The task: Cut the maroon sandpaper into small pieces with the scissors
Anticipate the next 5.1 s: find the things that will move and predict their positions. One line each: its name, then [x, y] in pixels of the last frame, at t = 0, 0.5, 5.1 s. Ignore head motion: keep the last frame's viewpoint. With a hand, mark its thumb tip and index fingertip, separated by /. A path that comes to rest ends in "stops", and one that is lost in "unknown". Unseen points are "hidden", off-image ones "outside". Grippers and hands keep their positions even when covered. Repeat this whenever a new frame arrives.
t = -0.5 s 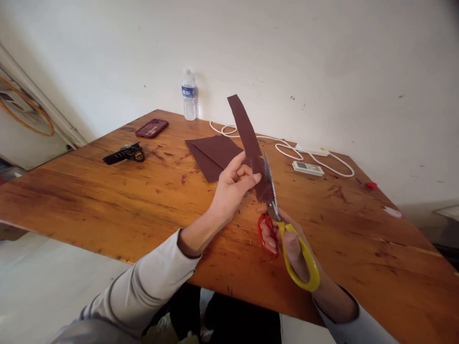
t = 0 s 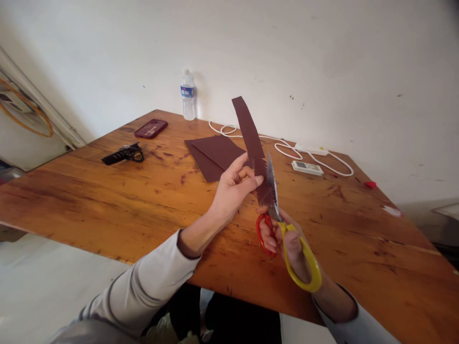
maroon sandpaper strip: [255, 148] [255, 149] [258, 157]

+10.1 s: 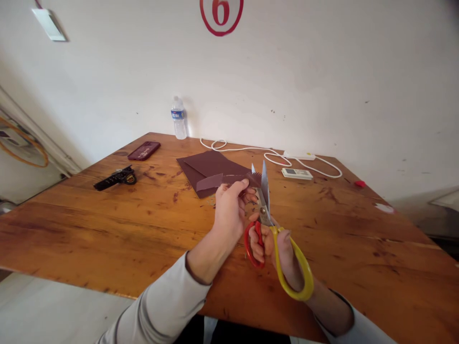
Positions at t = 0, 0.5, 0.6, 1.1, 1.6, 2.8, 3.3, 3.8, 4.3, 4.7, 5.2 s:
maroon sandpaper strip: [229, 180] [230, 180] [230, 181] [231, 182] [232, 182] [233, 184] [229, 174] [217, 166] stops
left hand: [251, 181]/[242, 187] [251, 182]/[245, 187] [251, 182]/[244, 188] [252, 183]/[242, 188] [255, 184]/[248, 191] [256, 186]/[247, 191] [250, 182]/[240, 185] [240, 176]/[237, 178] [243, 179]/[238, 180] stops

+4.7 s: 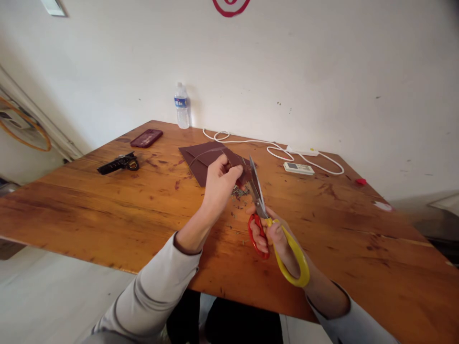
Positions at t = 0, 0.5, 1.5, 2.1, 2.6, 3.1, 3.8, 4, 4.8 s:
scissors with red and yellow handles: [263, 213] [263, 213] [263, 214] [264, 215] [263, 213] [264, 213] [263, 212] [268, 206] [273, 205]
maroon sandpaper strip: [220, 153] [221, 153] [221, 154] [222, 153] [225, 155] [226, 157] [227, 157] [236, 163] [247, 183]
left hand: [245, 168]/[240, 170] [245, 168]/[241, 170] [245, 168]/[239, 171] [245, 168]/[238, 171] [250, 172]/[241, 177] [249, 173]/[242, 177] [248, 174]/[242, 177] [255, 180]/[245, 186] [253, 187]/[250, 188]
right hand: [269, 222]/[248, 215] [269, 222]/[249, 216] [267, 221]/[250, 217] [265, 219]/[249, 217] [269, 220]/[249, 214] [267, 219]/[250, 216] [265, 218]/[251, 216] [264, 210]/[256, 211] [254, 215]/[257, 206]

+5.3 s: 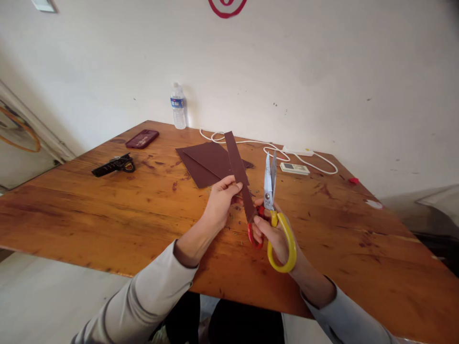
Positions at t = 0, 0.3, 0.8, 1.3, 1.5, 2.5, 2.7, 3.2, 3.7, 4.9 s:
scissors with red and yellow handles: [270, 205] [267, 207] [265, 211] [266, 210] [266, 212] [265, 215] [264, 212] [264, 211] [263, 212] [260, 209]
left hand: [247, 185]/[246, 185] [246, 185]/[246, 183] [248, 186]/[248, 184] [247, 187]/[247, 186] [250, 191]/[253, 191] [249, 188]/[251, 185] [246, 186]/[248, 182] [244, 187]/[246, 179] [244, 187]/[245, 181] [250, 191]/[247, 191]
right hand: [252, 215]/[254, 206] [251, 216]/[253, 210] [251, 219]/[252, 213] [249, 219]/[252, 214] [251, 221]/[252, 218] [250, 221]/[251, 226] [249, 218]/[253, 230] [249, 215]/[257, 233] [249, 217]/[254, 227] [245, 215]/[246, 223]

